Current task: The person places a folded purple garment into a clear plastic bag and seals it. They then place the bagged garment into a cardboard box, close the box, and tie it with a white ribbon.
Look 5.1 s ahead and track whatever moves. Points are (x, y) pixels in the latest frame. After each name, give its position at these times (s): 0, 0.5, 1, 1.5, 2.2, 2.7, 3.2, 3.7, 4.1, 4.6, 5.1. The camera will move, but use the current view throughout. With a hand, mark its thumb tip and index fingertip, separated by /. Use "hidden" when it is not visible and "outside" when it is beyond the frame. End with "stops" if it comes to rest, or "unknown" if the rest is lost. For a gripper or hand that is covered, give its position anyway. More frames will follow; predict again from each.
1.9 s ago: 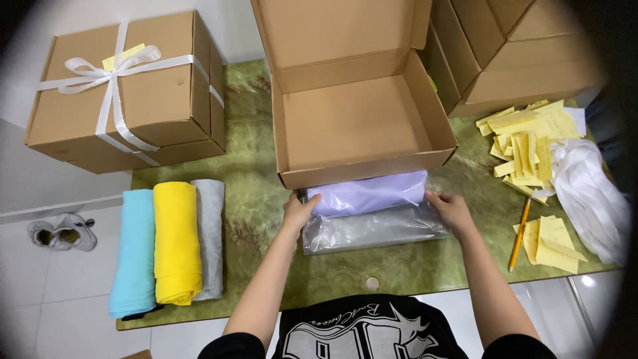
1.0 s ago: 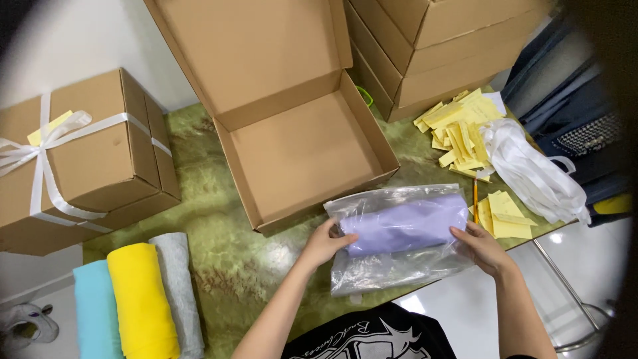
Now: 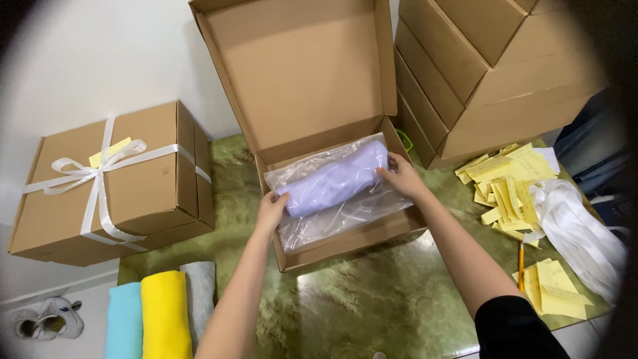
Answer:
purple garment in clear plastic bag: (336, 185) (332, 203) (332, 203) (332, 203) (332, 203) hidden hidden hidden hidden hidden hidden
brown cardboard mailer box: (329, 152) (330, 170) (323, 179) (323, 172) (325, 168) (339, 210) (333, 232) (333, 229) (333, 228) (333, 219) (345, 218)
left hand: (291, 193)/(283, 193) (284, 209)/(280, 200) (267, 242)/(262, 216) (268, 247)/(261, 219) (267, 242)/(248, 219) (238, 237)/(238, 232) (252, 255)/(246, 244) (264, 261)/(254, 253) (262, 252)/(256, 248) (254, 249)/(248, 237) (206, 231)/(209, 216)
right hand: (373, 169)/(385, 153) (397, 179)/(399, 159) (409, 199)/(409, 193) (393, 109)/(396, 95) (401, 121)/(401, 110) (428, 213)/(428, 205) (438, 278)/(425, 239) (413, 298)/(418, 239) (420, 235)/(421, 216) (414, 204)/(415, 195) (480, 167)/(451, 158)

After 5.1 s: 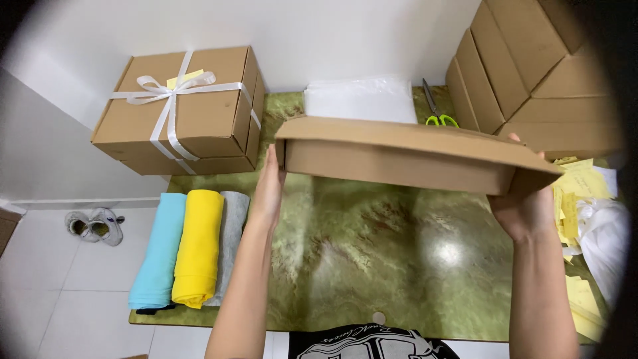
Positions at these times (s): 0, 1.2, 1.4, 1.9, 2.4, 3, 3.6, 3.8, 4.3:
brown cardboard mailer box: (399, 160) (392, 178) (395, 181) (392, 190) (410, 205) (381, 200) (371, 196) stops
left hand: (270, 149)/(269, 145) (287, 165)/(259, 153) (262, 165)/(262, 131) (276, 182)/(273, 151) (257, 182)/(294, 177) (324, 221)/(322, 214) (405, 232)/(406, 221) (443, 248)/(448, 239) (495, 268)/(505, 263)
right hand: (543, 148)/(513, 137) (500, 179)/(526, 132) (549, 188)/(521, 145) (518, 200)/(536, 152) (547, 228)/(556, 195) (461, 253)/(478, 240) (579, 314)/(592, 305) (631, 327)/outside outside

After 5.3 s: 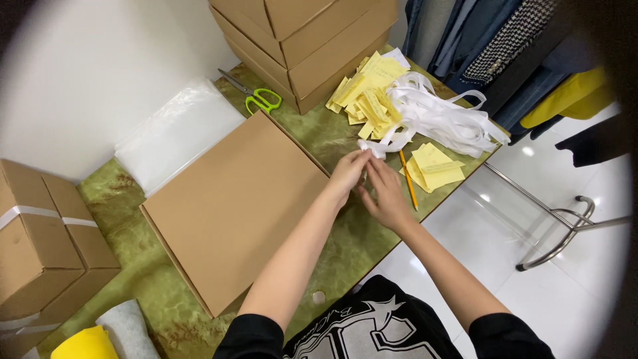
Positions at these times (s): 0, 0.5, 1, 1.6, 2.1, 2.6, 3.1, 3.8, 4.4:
white ribbon: (379, 147) (342, 130) (253, 177) (145, 320) outside outside outside outside outside
left hand: (372, 149)/(373, 150) (334, 122)/(335, 118) (211, 163)/(220, 151) (88, 356)/(46, 319) outside outside outside outside outside
right hand: (357, 188)/(363, 159) (379, 171)/(381, 161) (350, 145)/(347, 133) (241, 337)/(206, 292) outside outside outside outside outside

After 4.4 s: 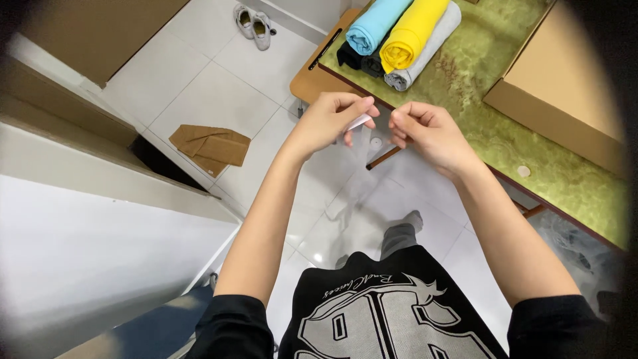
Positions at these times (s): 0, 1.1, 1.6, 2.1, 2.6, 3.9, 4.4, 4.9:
brown cardboard mailer box: (563, 90) (563, 90) (563, 90) (563, 90) (563, 90) (563, 90) (586, 96) (601, 110)
white ribbon: (359, 125) (420, 133) (556, 148) (625, 130) outside (609, 80) (600, 84) (630, 76)
left hand: (372, 100)/(376, 115) (365, 120)/(358, 128) (448, 109)/(436, 113) (558, 33)/(546, 38) outside (530, 29)/(518, 39) (523, 36)/(517, 47) (523, 36)/(514, 49)
right hand: (395, 113)/(389, 123) (477, 140)/(483, 149) unknown

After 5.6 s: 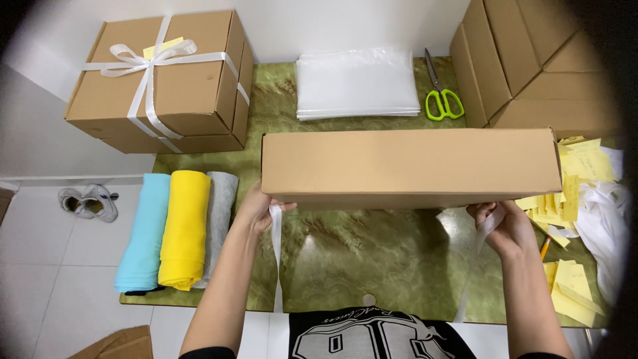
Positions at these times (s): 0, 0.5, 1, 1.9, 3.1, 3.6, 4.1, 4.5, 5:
white ribbon: (276, 224) (282, 215) (289, 209) (360, 205) (399, 216) (399, 218) (393, 223) (400, 225) (396, 221)
left hand: (283, 188)/(284, 178) (279, 179)/(275, 186) (275, 177)/(279, 180) (361, 201)/(359, 202) (401, 212)/(401, 218) (391, 227)/(397, 213) (376, 244)/(394, 238) (397, 159)/(433, 141) (360, 26)/outside
right hand: (494, 194)/(497, 188) (489, 183)/(499, 191) (503, 184)/(504, 189) (429, 197)/(425, 196) (391, 226)/(417, 213) (403, 225)/(402, 225) (398, 222)/(403, 230) (399, 225)/(397, 229) (398, 226)/(406, 235)

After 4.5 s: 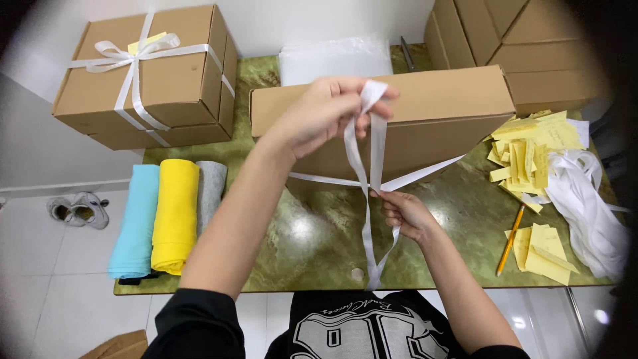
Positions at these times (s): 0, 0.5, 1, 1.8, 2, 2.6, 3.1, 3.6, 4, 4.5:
brown cardboard mailer box: (384, 128) (384, 128) (384, 128) (384, 128) (384, 128) (384, 128) (382, 114) (380, 121) (360, 112) (381, 168)
white ribbon: (375, 185) (375, 189) (377, 189) (380, 179) (375, 172) (371, 158) (372, 157) (369, 164) (354, 155) (338, 213)
left hand: (361, 111)/(392, 93) (330, 6)/outside (377, 175)/(365, 155) (378, 129)/(366, 133) (374, 110)/(354, 114) (376, 89)/(356, 99) (368, 89)/(370, 64) (385, 134)/(372, 76) (338, 93)/(334, 42) (299, 168)/(324, 84)
right hand: (379, 194)/(377, 197) (378, 195)/(386, 203) (383, 194)/(396, 203) (384, 186)/(370, 203) (377, 183)/(368, 199) (370, 167)/(356, 177) (369, 167)/(356, 177) (365, 171)/(354, 178) (359, 206)/(349, 212) (379, 179)/(368, 174)

